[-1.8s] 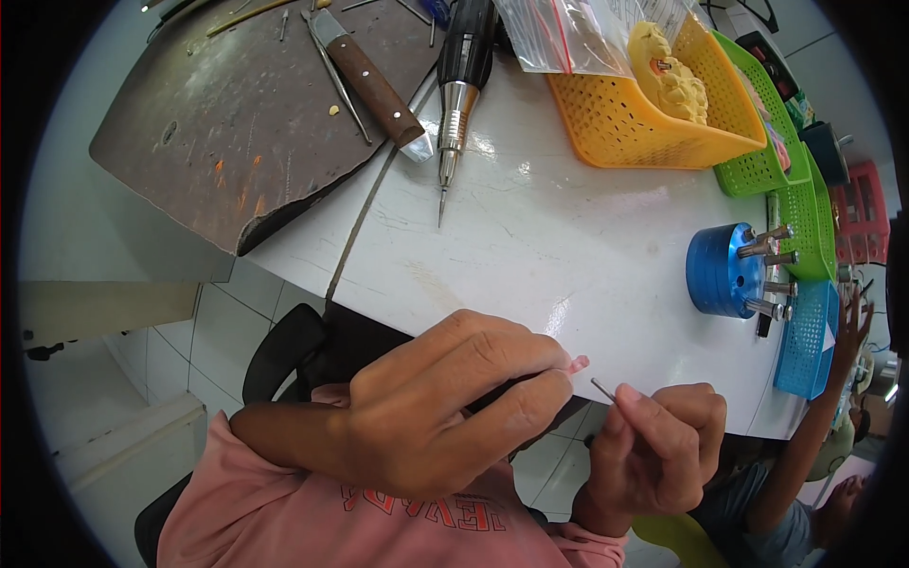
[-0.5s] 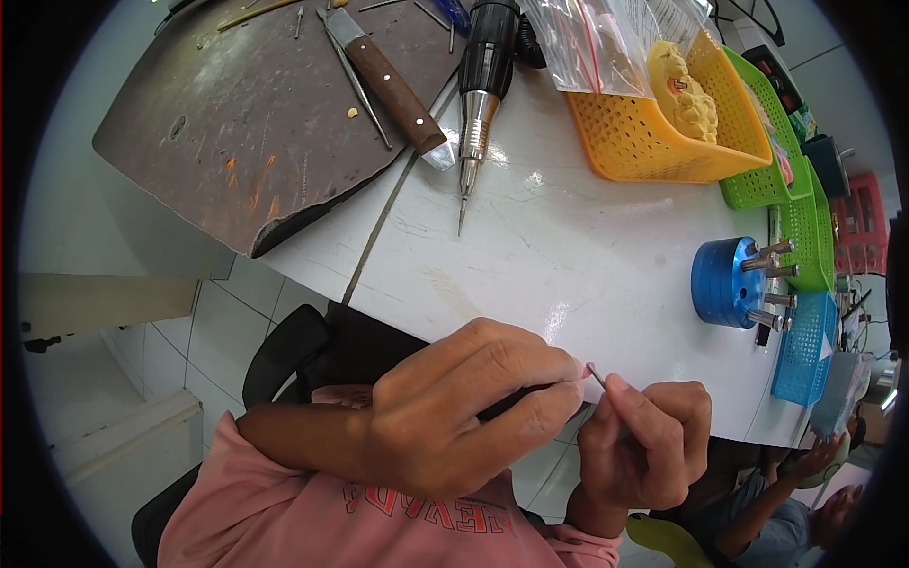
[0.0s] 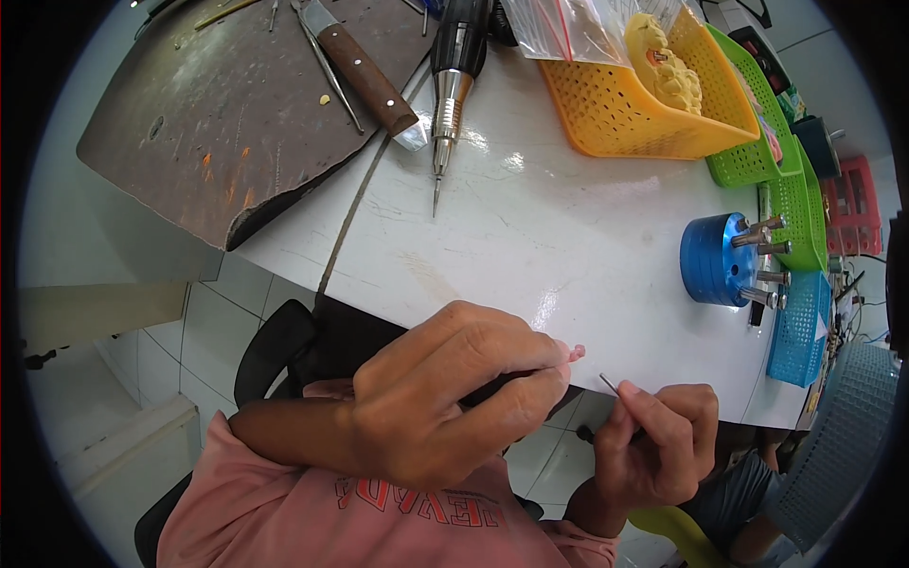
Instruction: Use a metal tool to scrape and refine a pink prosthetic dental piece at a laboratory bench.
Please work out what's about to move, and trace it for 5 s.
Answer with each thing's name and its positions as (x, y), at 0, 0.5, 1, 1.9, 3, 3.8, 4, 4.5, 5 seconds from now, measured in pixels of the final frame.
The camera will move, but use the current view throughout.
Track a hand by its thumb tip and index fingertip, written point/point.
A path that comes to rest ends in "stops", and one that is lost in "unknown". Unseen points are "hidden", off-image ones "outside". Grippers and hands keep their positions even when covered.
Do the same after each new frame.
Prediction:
small pink dental prosthetic piece: (575, 354) (577, 350) (578, 350) (574, 350) (573, 346) (567, 343) (565, 342) (555, 354) (556, 352)
thin metal scraping bur: (611, 385) (600, 365) (586, 368) (591, 360) (589, 359) (572, 359) (571, 364) (624, 376) (601, 360)
left hand: (539, 381)/(551, 360) (545, 380)/(551, 360) (543, 387)/(549, 361) (540, 383)/(551, 356) (541, 375)/(548, 353) (529, 350)/(543, 365) (526, 357)/(546, 357) (520, 354)/(555, 351) (499, 370)/(564, 346)
right hand: (611, 398)/(627, 380) (598, 378)/(616, 362) (587, 376)/(600, 360) (581, 375)/(594, 362) (584, 374)/(597, 362) (557, 382)/(583, 362) (560, 379)/(588, 359) (624, 388)/(646, 379) (604, 381)/(618, 370)

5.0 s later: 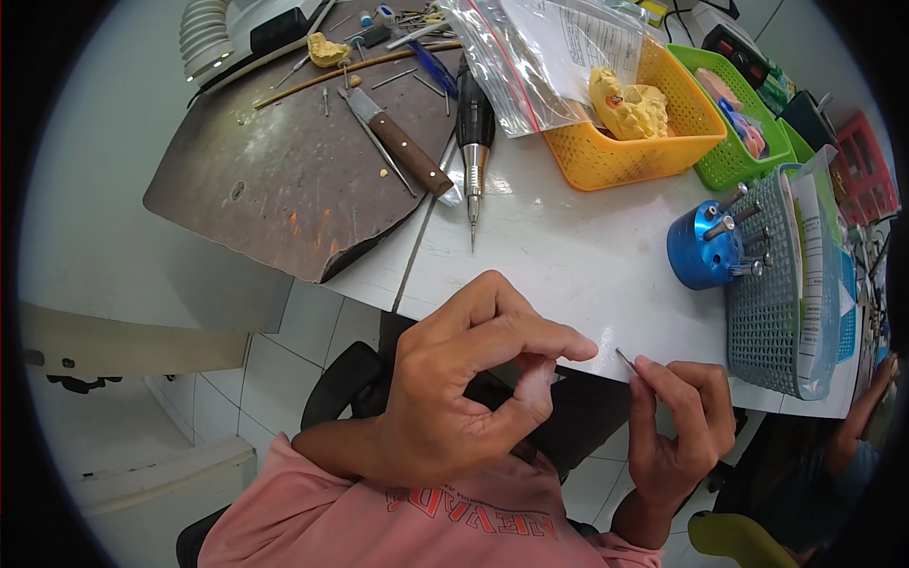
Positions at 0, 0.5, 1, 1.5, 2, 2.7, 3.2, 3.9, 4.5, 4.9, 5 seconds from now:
small pink dental prosthetic piece: (577, 348) (576, 344) (572, 358) (570, 367) (565, 363) (557, 368) (561, 364) (553, 365) (558, 365) (548, 367) (551, 372)
thin metal scraping bur: (626, 361) (606, 363) (594, 364) (658, 366) (627, 366) (625, 385) (582, 372) (572, 371) (574, 369) (652, 367) (638, 373)
left hand: (533, 367)/(580, 339) (560, 371)/(585, 328) (561, 374)/(584, 332) (561, 377)/(575, 344) (543, 379)/(551, 359) (547, 389)/(561, 350) (553, 386)/(567, 346) (551, 382)/(564, 346) (544, 383)/(564, 344) (545, 381)/(560, 350) (544, 382)/(560, 355)
right hand: (633, 380)/(640, 365) (609, 366)/(623, 358) (595, 372)/(608, 361) (658, 369)/(671, 362) (636, 383)/(644, 368) (624, 387)/(638, 374) (586, 379)/(596, 366) (573, 376)/(584, 363) (573, 378)/(584, 363) (645, 378)/(659, 362) (642, 383)/(651, 368)

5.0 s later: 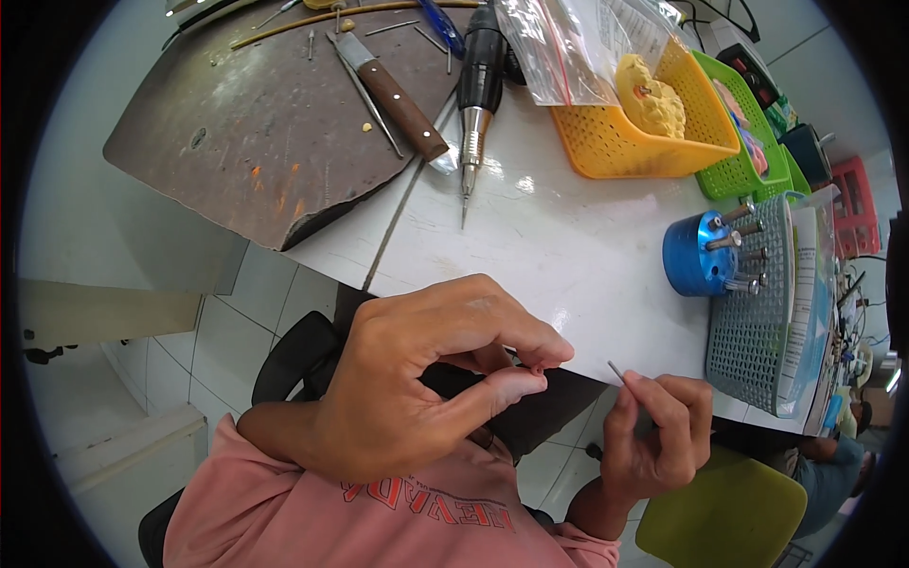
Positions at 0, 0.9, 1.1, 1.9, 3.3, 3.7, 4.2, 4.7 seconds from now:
small pink dental prosthetic piece: (537, 369) (551, 362) (550, 362) (549, 362) (537, 387) (545, 374) (550, 363) (549, 363)
thin metal scraping bur: (616, 372) (573, 368) (571, 369) (570, 368) (635, 374) (603, 374) (577, 381) (565, 371)
left hand: (527, 378)/(550, 352) (541, 377)/(560, 337) (542, 374)/(559, 338) (543, 375)/(558, 341) (531, 394)/(552, 360) (524, 389)/(534, 366) stops
right hand: (619, 382)/(632, 369) (570, 370)/(589, 362) (567, 374)/(589, 364) (567, 372)/(585, 361) (622, 382)/(645, 373) (599, 391)/(614, 376) (570, 395)/(594, 387) (554, 387)/(574, 380)

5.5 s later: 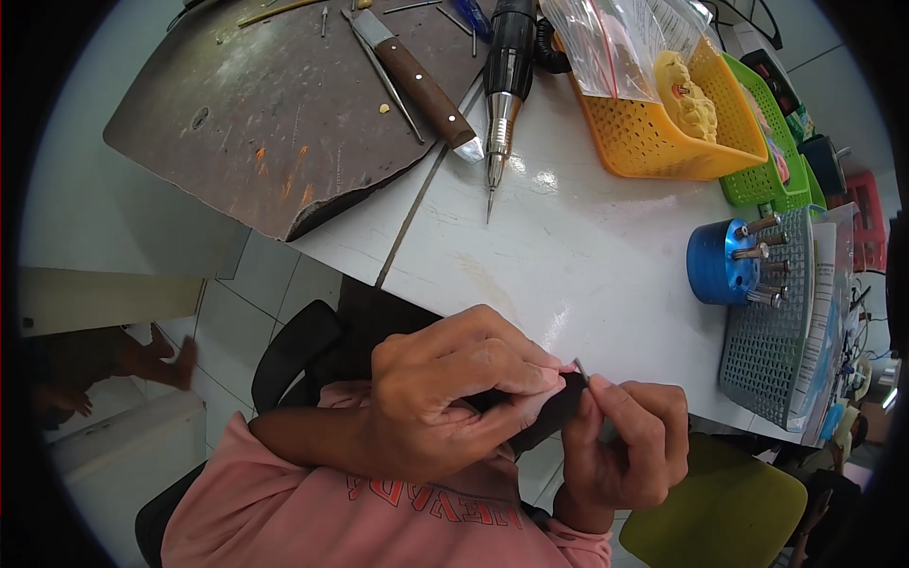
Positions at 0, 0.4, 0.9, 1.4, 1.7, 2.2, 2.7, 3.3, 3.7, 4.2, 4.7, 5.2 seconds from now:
small pink dental prosthetic piece: (568, 369) (556, 383) (554, 363) (559, 363) (561, 365) (561, 364) (560, 377) (557, 372) (561, 369) stops
thin metal scraping bur: (582, 371) (643, 383) (622, 379) (575, 374) (577, 369) (577, 378) (633, 385) (616, 387) (608, 389) (574, 382) (576, 382) (576, 370)
right hand: (579, 387)/(598, 379) (635, 396)/(649, 391) (620, 397)/(633, 388) (571, 384)/(591, 376) (570, 382)/(592, 375) (571, 384)/(592, 375) (626, 397)/(643, 389) (610, 401)/(627, 390) (598, 398)/(620, 392) (569, 389)/(592, 383) (570, 387)/(593, 381) (572, 384)/(593, 372)

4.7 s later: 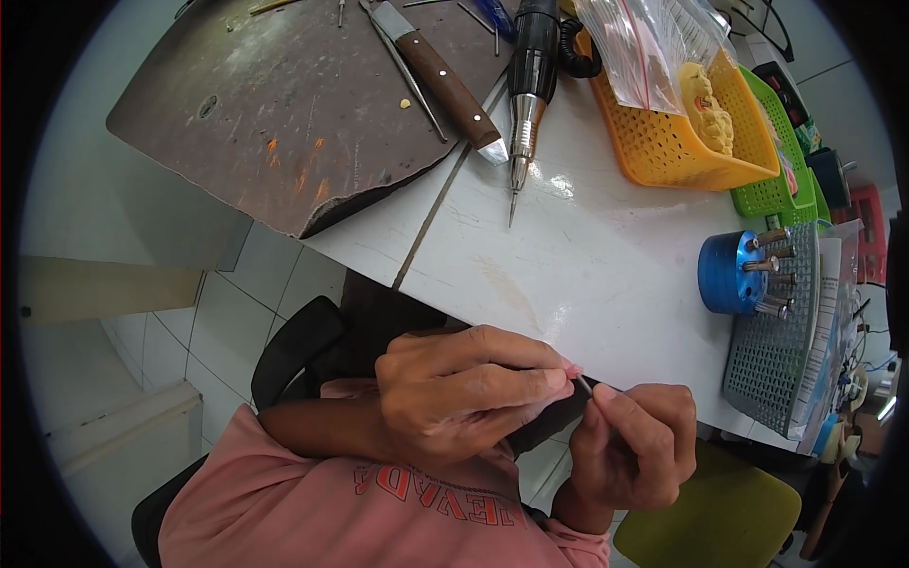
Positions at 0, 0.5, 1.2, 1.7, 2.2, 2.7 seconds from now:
small pink dental prosthetic piece: (574, 371) (568, 369) (574, 374) (552, 415) (552, 402) (554, 404)
thin metal scraping bur: (587, 386) (587, 375) (585, 387) (658, 394) (628, 390) (607, 400)
left hand: (555, 388)/(565, 375) (564, 391)/(565, 375) (553, 388)/(563, 376) (532, 395)/(541, 393) (532, 421)/(552, 392) (535, 428)/(552, 396)
right hand: (580, 391)/(604, 386) (582, 388)/(604, 377) (587, 392)/(607, 386) (650, 402)/(665, 400) (623, 403)/(638, 394) (596, 400)/(621, 396)

